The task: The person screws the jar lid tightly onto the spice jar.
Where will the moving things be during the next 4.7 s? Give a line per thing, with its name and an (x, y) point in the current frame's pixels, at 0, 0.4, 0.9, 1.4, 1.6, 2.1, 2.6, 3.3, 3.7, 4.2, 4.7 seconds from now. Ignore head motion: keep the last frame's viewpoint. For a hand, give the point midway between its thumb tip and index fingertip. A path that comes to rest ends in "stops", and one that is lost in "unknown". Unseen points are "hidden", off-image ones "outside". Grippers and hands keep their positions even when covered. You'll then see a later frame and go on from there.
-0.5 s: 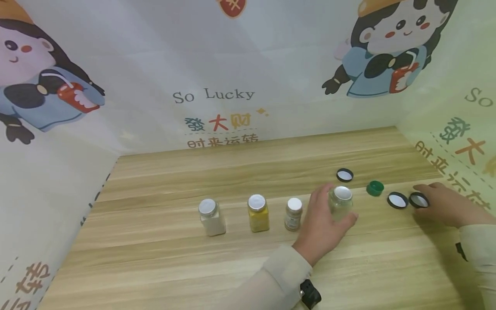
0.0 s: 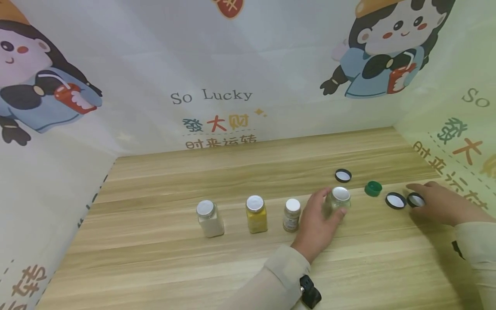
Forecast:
black jar lid: (416, 200) (415, 198) (414, 196) (406, 184) (396, 182) (369, 184) (358, 191) (351, 186) (343, 183) (340, 188) (338, 193)

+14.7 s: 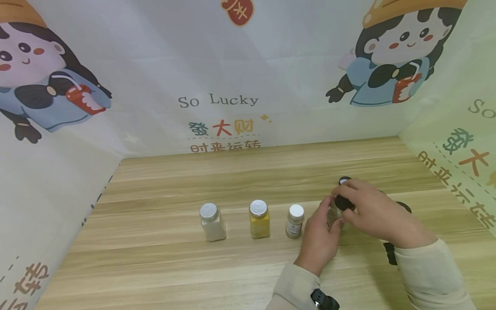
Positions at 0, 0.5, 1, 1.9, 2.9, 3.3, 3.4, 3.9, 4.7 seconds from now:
left hand: (328, 202) (327, 201) (327, 201) (316, 199) (293, 201) (290, 203) (290, 204) (294, 212) (294, 213)
right hand: (326, 199) (327, 199) (327, 198) (326, 198) (325, 198) (325, 198) (325, 198) (325, 198) (336, 189)

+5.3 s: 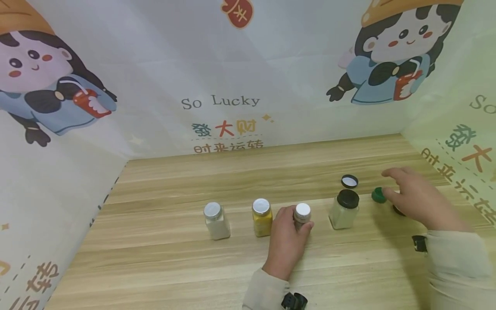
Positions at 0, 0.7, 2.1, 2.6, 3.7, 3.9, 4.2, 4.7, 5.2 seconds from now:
green jar lid: (379, 195) (379, 197) (349, 190) (324, 200) (311, 196) (310, 199) (306, 202) (305, 204) (303, 208)
right hand: (365, 179) (359, 193) (331, 189) (312, 200) (297, 193) (296, 196) (293, 199) (291, 202) (289, 207)

